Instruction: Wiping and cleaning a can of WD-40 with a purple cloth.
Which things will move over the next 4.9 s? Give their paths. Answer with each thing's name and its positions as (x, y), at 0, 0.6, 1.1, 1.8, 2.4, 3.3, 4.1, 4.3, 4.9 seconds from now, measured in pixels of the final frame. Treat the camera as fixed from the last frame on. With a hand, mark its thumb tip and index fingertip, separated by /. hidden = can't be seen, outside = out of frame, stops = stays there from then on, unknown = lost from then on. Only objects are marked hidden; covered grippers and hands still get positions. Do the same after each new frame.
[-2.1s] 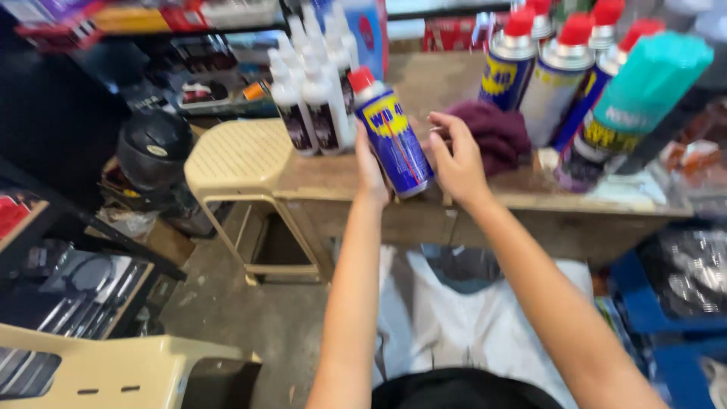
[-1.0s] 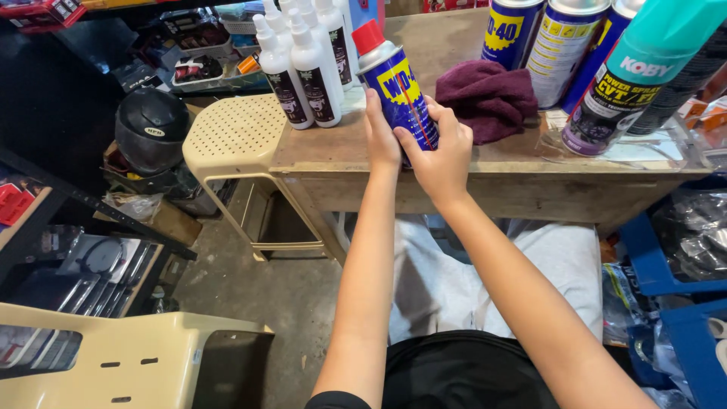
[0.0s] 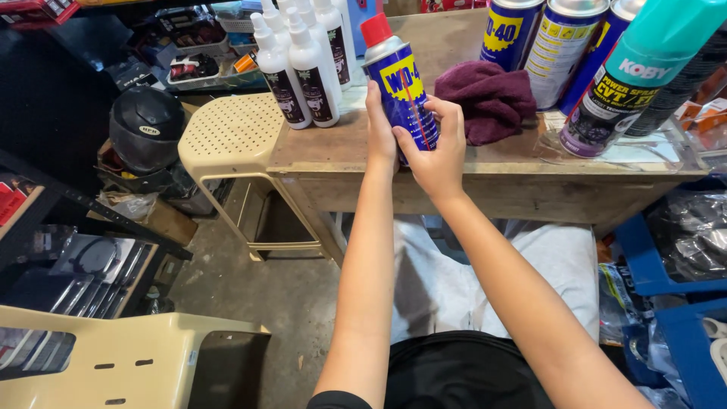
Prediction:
blue WD-40 can with red cap: (403, 91) (393, 94) (392, 91) (392, 92) (399, 91) (410, 82) (417, 82) (421, 82) (425, 79)
left hand: (376, 79)/(392, 72) (368, 80)/(382, 73) (369, 78)/(379, 73) (370, 83)/(380, 73) (371, 88)/(395, 80) (389, 77)/(413, 88) (399, 74)/(420, 88) (406, 69)/(423, 82) (408, 70)/(430, 70)
right hand: (393, 128)/(425, 108) (393, 121)/(423, 104) (394, 123)/(418, 103) (395, 127)/(420, 109) (403, 128)/(415, 110) (421, 123)/(415, 108) (430, 122)/(429, 100) stops

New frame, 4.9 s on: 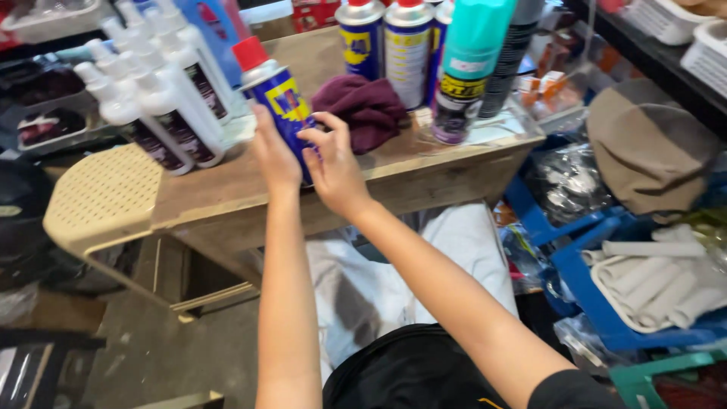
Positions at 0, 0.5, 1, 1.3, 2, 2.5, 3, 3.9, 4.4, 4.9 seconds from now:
blue WD-40 can with red cap: (285, 110) (280, 113) (293, 128) (305, 124) (307, 116) (336, 104) (328, 109) (308, 99) (309, 110) (315, 117)
left hand: (264, 105)/(292, 99) (264, 120)/(284, 114) (278, 124)/(290, 103) (308, 129)/(295, 105) (337, 151)/(301, 109) (357, 139)/(338, 120) (343, 149)/(329, 114) (313, 119)/(301, 97) (299, 134)/(295, 113) (314, 163)/(305, 111)
right hand: (305, 148)/(298, 133) (300, 161)/(302, 142) (283, 157)/(302, 116) (308, 158)/(319, 125) (309, 172)/(312, 120) (341, 159)/(344, 109) (345, 163)/(346, 117) (332, 133)/(329, 114) (335, 129)/(329, 115) (329, 139)/(326, 116)

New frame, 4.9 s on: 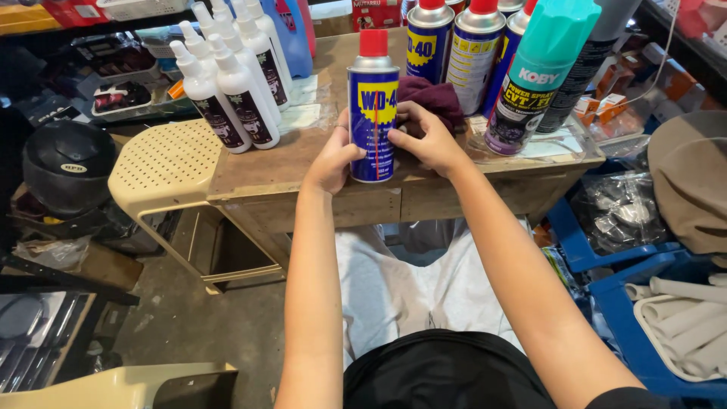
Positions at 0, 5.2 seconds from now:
left hand: (366, 155)/(364, 104) (359, 103)/(358, 111)

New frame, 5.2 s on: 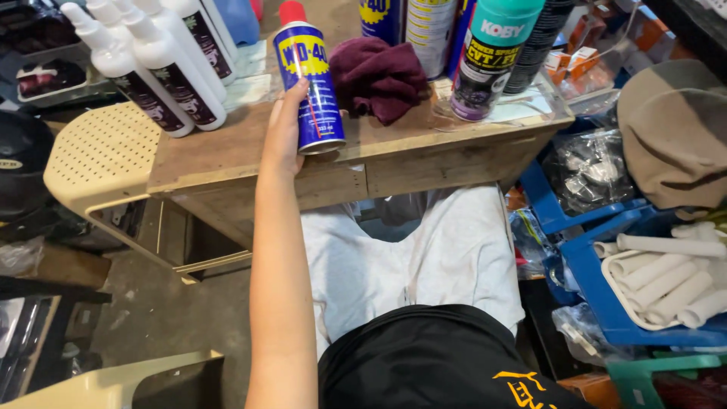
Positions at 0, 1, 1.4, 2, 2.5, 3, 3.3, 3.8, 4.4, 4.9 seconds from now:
blue WD-40 can with red cap: (309, 82) (306, 88) (308, 88) (312, 96) (322, 98) (321, 107) (318, 106) (330, 110) (327, 114) (330, 116)
left hand: (305, 79)/(307, 88) (302, 88)/(306, 93) (299, 103)/(306, 91) (304, 96)/(322, 104) (308, 106)/(327, 101) (309, 100)/(327, 105) (317, 96)/(330, 105) (321, 85)/(317, 91) (335, 85)/(333, 105) (325, 91)/(332, 109)

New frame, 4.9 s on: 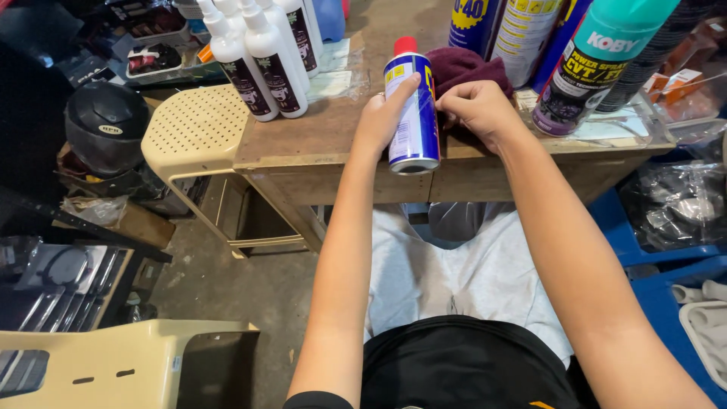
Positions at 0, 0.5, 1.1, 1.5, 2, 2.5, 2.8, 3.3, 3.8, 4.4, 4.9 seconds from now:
blue WD-40 can with red cap: (412, 108) (408, 108) (368, 100) (380, 92) (422, 86) (378, 85) (370, 87) (375, 81) (371, 89) (378, 87) (372, 88)
purple cloth: (467, 70) (467, 70) (467, 70) (467, 70) (467, 70) (467, 70) (467, 70) (467, 70) (467, 70) (467, 70) (427, 90)
left hand: (413, 81)/(414, 101) (406, 79)/(407, 98) (319, 78)/(372, 68) (368, 92)/(371, 81) (412, 111)/(408, 72) (362, 71)/(387, 77) (345, 71)/(382, 76) (367, 73)/(383, 75) (348, 71)/(381, 73) (353, 72)/(389, 78) (347, 73)/(387, 81)
right hand: (442, 105)/(438, 109) (438, 115)/(441, 116) (421, 150)/(422, 126) (415, 140)/(420, 100) (426, 144)/(431, 125) (431, 131)/(429, 108) (431, 132)/(430, 113) (431, 133)/(430, 118) (430, 135)/(428, 121) (421, 143)/(423, 128) (427, 115)/(433, 84)

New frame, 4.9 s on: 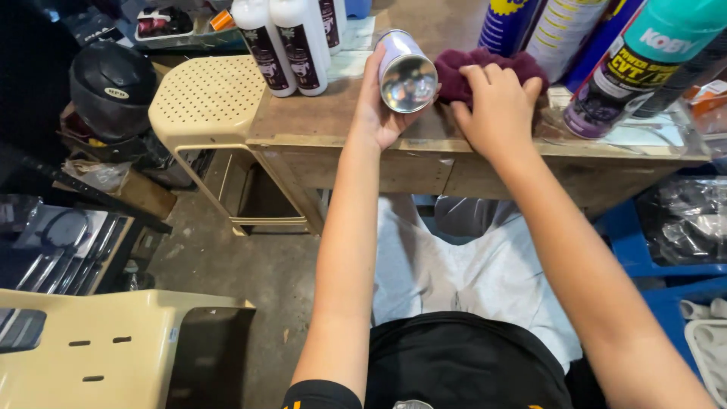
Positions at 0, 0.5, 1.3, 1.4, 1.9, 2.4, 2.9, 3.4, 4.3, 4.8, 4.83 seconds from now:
blue WD-40 can with red cap: (403, 68) (400, 69) (397, 59) (396, 63) (394, 66) (394, 68) (393, 56) (396, 58) (400, 60) (397, 55) (397, 55)
purple cloth: (483, 70) (448, 93) (416, 118) (416, 108) (437, 105) (428, 86) (444, 107) (434, 84) (480, 83) (459, 102) (457, 103)
left hand: (379, 50)/(419, 62) (373, 48)/(412, 57) (375, 48)/(410, 59) (376, 50)/(414, 61) (365, 48)/(407, 58) (368, 48)/(407, 57) (369, 52)/(396, 54) (374, 54)/(398, 55) (387, 46)/(413, 62) (380, 45)/(404, 61) (380, 44)/(402, 59)
right hand: (458, 102)/(468, 70) (468, 55)/(485, 39) (405, 121)/(398, 96) (421, 113)/(416, 85) (460, 75)/(473, 38) (427, 89)/(441, 46) (398, 134)/(399, 100) (397, 105)/(401, 62) (412, 116)/(425, 68) (386, 143)/(396, 103) (386, 145)/(398, 105)

